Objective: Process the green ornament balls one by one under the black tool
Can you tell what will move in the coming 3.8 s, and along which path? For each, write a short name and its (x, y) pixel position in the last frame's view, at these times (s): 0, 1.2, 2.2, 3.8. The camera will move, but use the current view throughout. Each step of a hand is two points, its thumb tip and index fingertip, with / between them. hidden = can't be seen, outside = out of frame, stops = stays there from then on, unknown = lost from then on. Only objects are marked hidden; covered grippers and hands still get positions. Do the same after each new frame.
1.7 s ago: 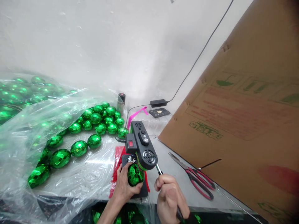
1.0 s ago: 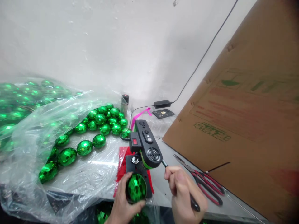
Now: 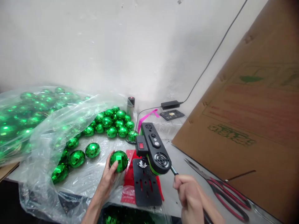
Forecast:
green faceted ornament ball: (119, 161) (150, 181) stops
black-handled drill press lever: hidden (190, 204) (187, 204) (181, 203)
left hand: (117, 159)/(115, 152) (153, 194)/(143, 170) (153, 193)/(143, 170) (151, 191)/(143, 169)

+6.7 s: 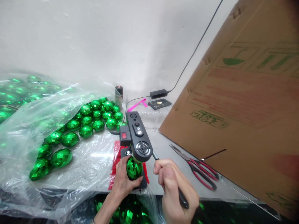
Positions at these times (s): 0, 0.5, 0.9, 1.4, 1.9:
right hand: (165, 166)/(155, 184) (164, 176)/(155, 193) (165, 178)/(154, 193) stops

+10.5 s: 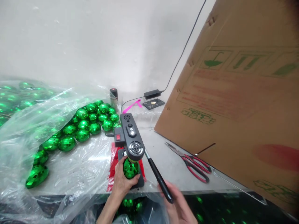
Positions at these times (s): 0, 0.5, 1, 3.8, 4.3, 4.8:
green faceted ornament ball: (83, 136) (83, 136) (83, 136) (83, 136) (93, 136) (103, 156)
left hand: (136, 173)/(127, 157) (137, 175)/(128, 158) (138, 175)/(129, 158) (93, 151)/(96, 155) (100, 136)/(93, 132) (102, 154)/(105, 153)

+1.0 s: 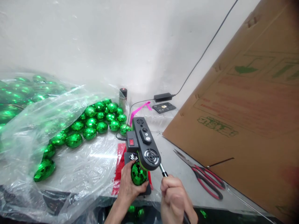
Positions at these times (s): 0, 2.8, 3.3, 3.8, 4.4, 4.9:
green faceted ornament ball: (90, 134) (90, 134) (100, 134) (108, 156) (121, 166) (134, 172)
black-handled drill press lever: (175, 197) hidden hidden (175, 191) (180, 192) (180, 195)
left hand: (143, 181)/(134, 162) (100, 151)/(101, 155) (106, 136)/(99, 130) (108, 154)/(111, 154) (123, 167)/(120, 161) (137, 180)/(130, 160)

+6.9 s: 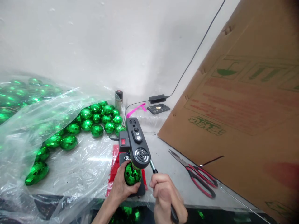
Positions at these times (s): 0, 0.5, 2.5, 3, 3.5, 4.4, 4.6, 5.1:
green faceted ornament ball: (97, 131) (97, 131) (97, 131) (97, 138) (120, 170) (130, 173) (131, 172) (131, 177)
black-handled drill press lever: (164, 192) (163, 191) hidden hidden (169, 187) stops
left hand: (136, 182)/(129, 162) (136, 183)/(130, 162) (112, 163)/(106, 149) (100, 134)/(98, 134) (118, 168)/(116, 160) (134, 181)/(123, 163) (134, 180)/(124, 162) (134, 186)/(124, 165)

